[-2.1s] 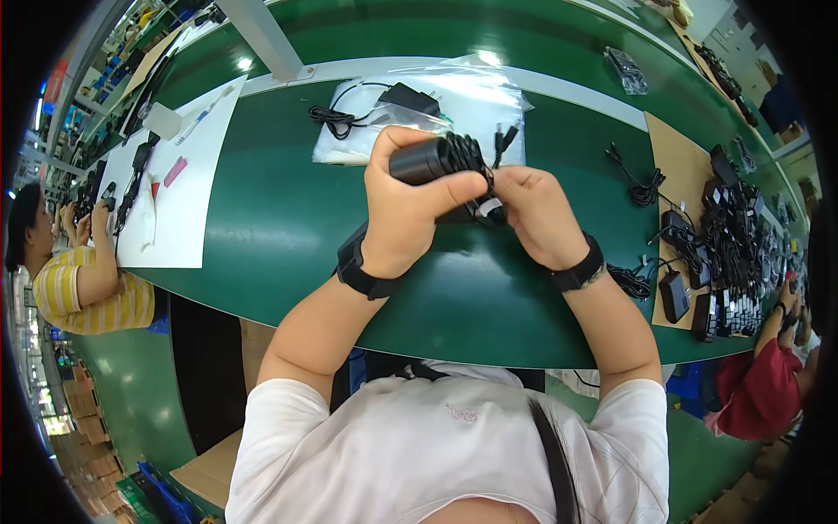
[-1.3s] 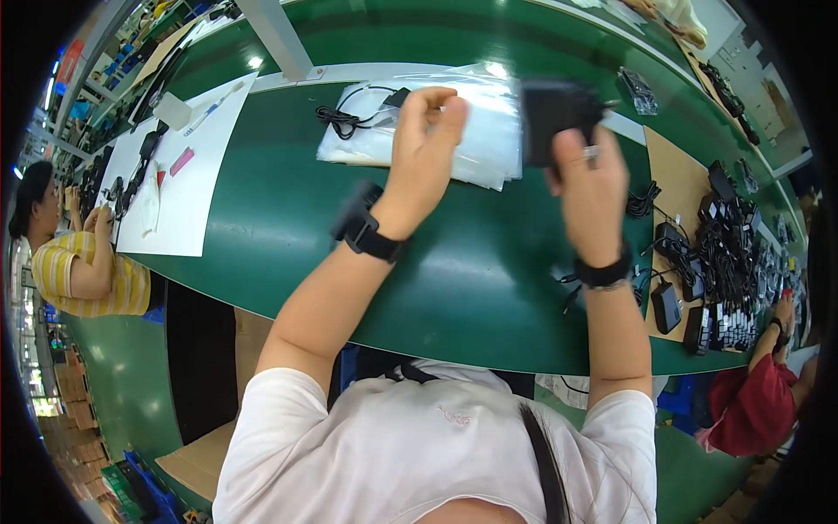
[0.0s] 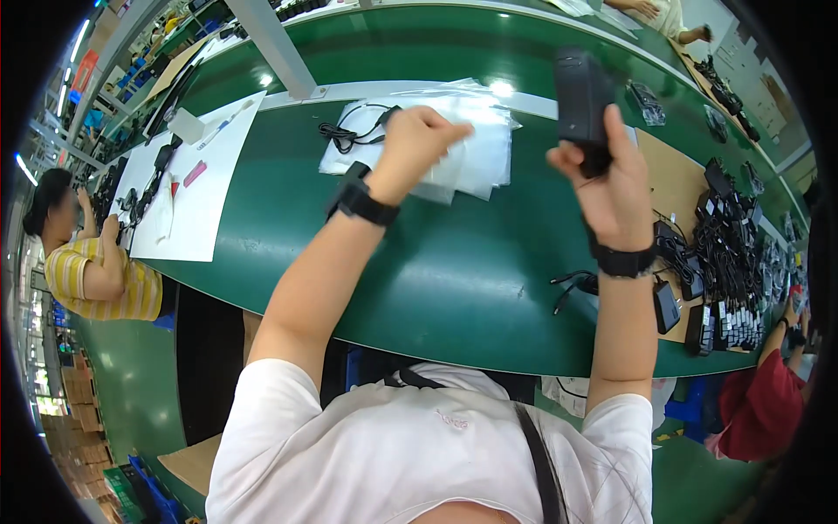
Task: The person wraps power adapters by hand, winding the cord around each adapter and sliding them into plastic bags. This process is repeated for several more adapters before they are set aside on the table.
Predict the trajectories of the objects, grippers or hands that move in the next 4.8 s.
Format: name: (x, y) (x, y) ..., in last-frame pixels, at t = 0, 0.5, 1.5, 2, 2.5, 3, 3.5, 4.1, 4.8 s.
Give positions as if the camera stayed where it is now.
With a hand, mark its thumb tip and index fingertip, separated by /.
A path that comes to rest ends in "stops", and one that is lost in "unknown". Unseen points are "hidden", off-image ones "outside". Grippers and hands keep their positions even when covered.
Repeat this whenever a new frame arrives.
black power adapter with cord: (584, 105) (537, 123) (489, 170) (476, 130) (496, 125) (466, 139) (442, 155) (404, 137) (452, 159)
clear plastic bag: (443, 157) (452, 183) (465, 148) (478, 119) (502, 121) (483, 142) (476, 164) (457, 130) (485, 165)
left hand: (468, 129)/(448, 139) (462, 173)/(441, 174) (476, 174)/(465, 171) (497, 187)/(481, 180) (541, 223)/(536, 201) (463, 135)/(480, 130) (459, 160)/(466, 143) (424, 138)/(424, 120) (473, 163)/(462, 141)
right hand: (613, 107)/(577, 110) (556, 124)/(515, 122) (480, 183)/(490, 176) (483, 166)/(518, 108) (490, 150)/(521, 107) (468, 166)/(495, 120) (473, 191)/(475, 134) (542, 128)/(551, 90) (499, 152)/(491, 142)

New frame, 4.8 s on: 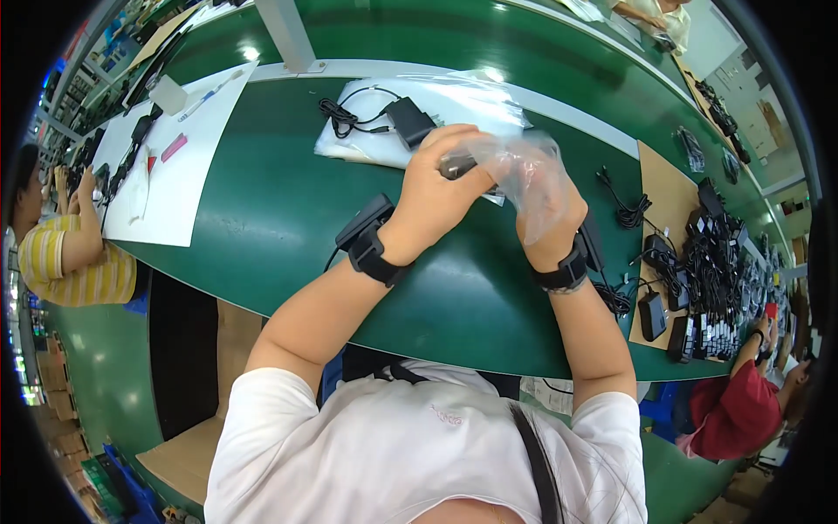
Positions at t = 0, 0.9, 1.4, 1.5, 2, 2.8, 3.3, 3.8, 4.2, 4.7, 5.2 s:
black power adapter with cord: (478, 160) (468, 171) (507, 21) (523, 27) (590, 85) stops
clear plastic bag: (513, 170) (484, 166) (504, 16) (518, 25) (587, 84) stops
black power adapter with cord: hidden hidden hidden hidden hidden (701, 171) (502, 113) (405, 100) (439, 147) (447, 155) (441, 156)
left hand: (505, 168)/(491, 142) (455, 141)/(452, 148) (355, 113)/(354, 107) (351, 115)/(350, 108) (371, 118)/(369, 113) (530, 173)/(529, 183) (509, 104)/(514, 109) (418, 95)/(404, 57) (474, 168)/(425, 115) (466, 175)/(426, 126) (481, 167)/(422, 132)
right hand: (533, 161)/(522, 148) (512, 149)/(488, 134) (563, 44)/(557, 37) (564, 59)/(562, 49) (639, 148)/(634, 124) (798, 185)/(792, 169) (693, 275)/(678, 279) (585, 208)/(566, 196) (511, 169)/(496, 139) (475, 194)/(483, 154) (463, 211)/(465, 170)

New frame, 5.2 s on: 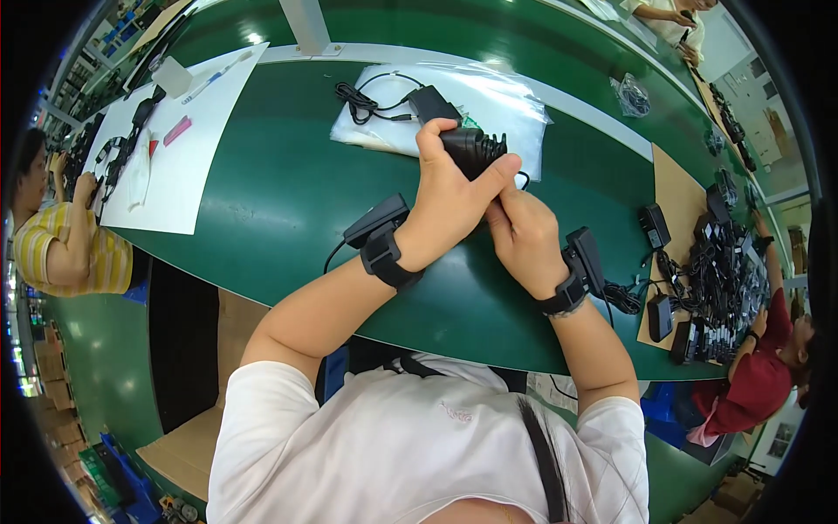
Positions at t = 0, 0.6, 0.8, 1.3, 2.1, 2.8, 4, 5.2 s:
black power adapter with cord: (471, 151) (455, 164) (475, 195) (462, 167) (653, 132) (691, 141) (521, 158) (532, 110)
clear plastic bag: hidden hidden hidden hidden (509, 132) (492, 135) (523, 122) (557, 115)
left hand: (514, 165)/(451, 123) (505, 190)/(431, 128) (517, 234)/(467, 172) (515, 195)/(441, 132) (525, 157)/(507, 122) (514, 129)/(484, 134) (522, 113)/(505, 121) (543, 51)/(511, 22)
right hand: (490, 208)/(496, 166) (506, 185)/(462, 197) (534, 181)/(500, 178) (539, 179)/(518, 158) (654, 145)/(658, 128) (697, 154)/(698, 140) (518, 180)/(540, 142) (555, 119)/(552, 97)

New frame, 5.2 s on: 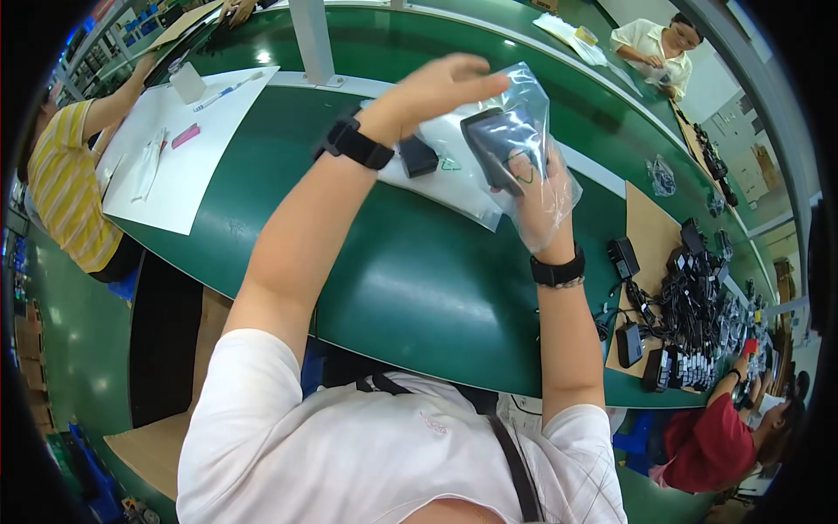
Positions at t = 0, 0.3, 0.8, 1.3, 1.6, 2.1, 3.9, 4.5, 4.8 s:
black power adapter with cord: (500, 147) (492, 148) (443, 156) (413, 143) (427, 150) (439, 153) (457, 181) (466, 203) (457, 188)
clear plastic bag: (521, 151) (507, 168) (470, 165) (452, 154) (469, 156) (477, 153) (475, 170) (473, 184) (455, 171)
left hand: (509, 95)/(488, 70) (485, 151)/(488, 151) (468, 180)/(473, 166) (443, 165)/(443, 148) (453, 171)/(451, 149) (466, 179)/(460, 152) (456, 156)/(462, 168) (454, 154)/(450, 178) (438, 146)/(430, 148)
right hand: (518, 154)/(520, 136) (501, 163)/(524, 140) (473, 178)/(479, 146) (522, 155)/(517, 135) (494, 174)/(488, 151) (515, 157)/(483, 145) (496, 169)/(471, 172) (488, 175)/(473, 177) (484, 169)/(470, 161)

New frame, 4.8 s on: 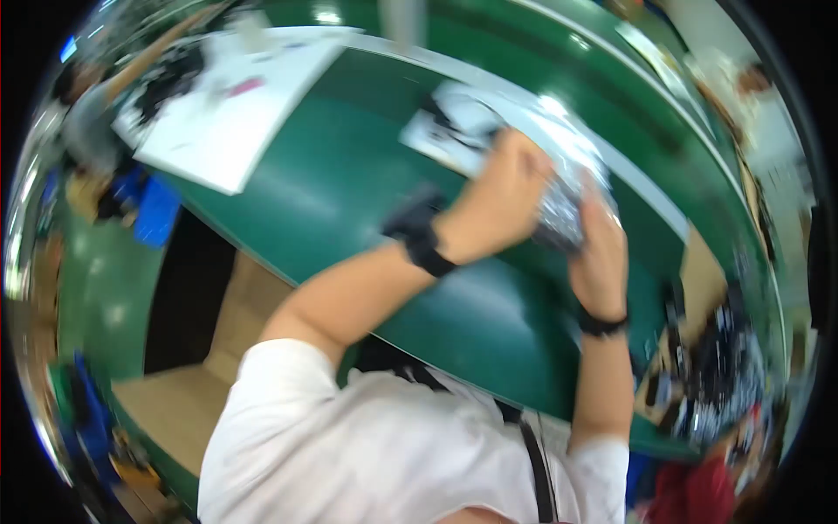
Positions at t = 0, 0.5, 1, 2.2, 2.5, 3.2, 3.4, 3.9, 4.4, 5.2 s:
black power adapter with cord: (560, 214) (658, 104) (725, 240) stops
clear plastic bag: (566, 196) (657, 103) (724, 238) stops
black power adapter with cord: (673, 300) hidden hidden (657, 115) (581, 204) (568, 236) (571, 238) (553, 209) (555, 211) (695, 225)
left hand: (550, 161)/(538, 159) (477, 116)/(476, 109) (466, 123)/(466, 116) (667, 84)/(656, 60) (605, 208)/(592, 174) (583, 251)/(573, 220) (585, 267)/(577, 228) (580, 240)/(560, 187) (579, 225)/(554, 191) (604, 180)/(584, 152)
right hand: (591, 200)/(574, 184) (672, 124)/(672, 117) (682, 182)/(687, 163) (658, 287)/(636, 209) (664, 227)/(631, 191) (601, 243)/(602, 196) (593, 257)/(603, 199) (594, 227)/(552, 224) (584, 238)/(564, 218) (700, 240)/(677, 227)

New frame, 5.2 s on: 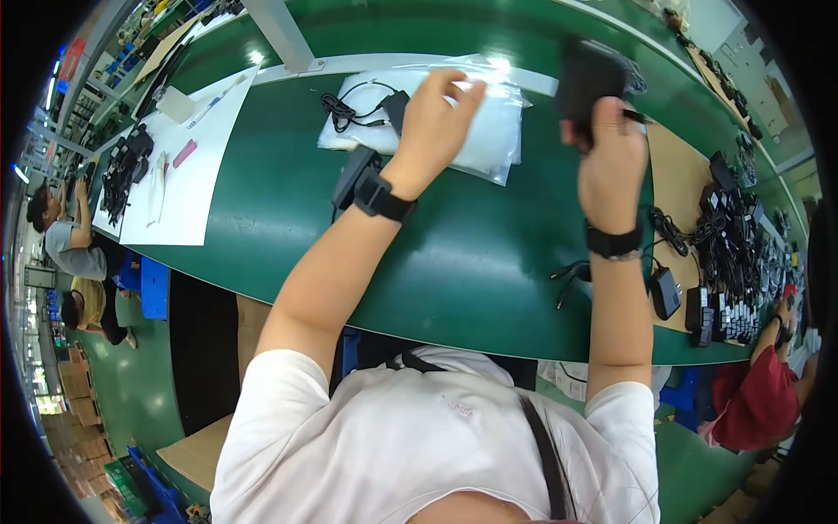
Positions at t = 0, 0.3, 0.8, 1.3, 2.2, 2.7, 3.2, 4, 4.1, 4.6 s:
black power adapter with cord: (592, 86) (678, 87) (662, 83) (611, 83) (519, 112) (503, 165) (462, 134) (483, 133) (483, 131) (487, 140)
clear plastic bag: (482, 124) (482, 124) (460, 102) (429, 127) (459, 137) (416, 139) (396, 185) (430, 194) (427, 193) (445, 197)
left hand: (483, 95)/(460, 81) (500, 124)/(483, 114) (430, 69)/(418, 66) (424, 101)/(408, 107) (470, 133)/(456, 138) (500, 147)/(483, 146) (515, 174)/(503, 167) (476, 133)/(478, 134) (486, 154)/(477, 145) (497, 148)/(501, 137)
right hand: (604, 99)/(580, 101) (696, 111)/(663, 101) (683, 102)/(649, 99) (629, 94)/(604, 101) (531, 121)/(528, 110) (489, 169)/(499, 154) (480, 162)/(513, 111) (490, 151)/(500, 125) (496, 144)/(506, 120) (501, 156)/(502, 130)

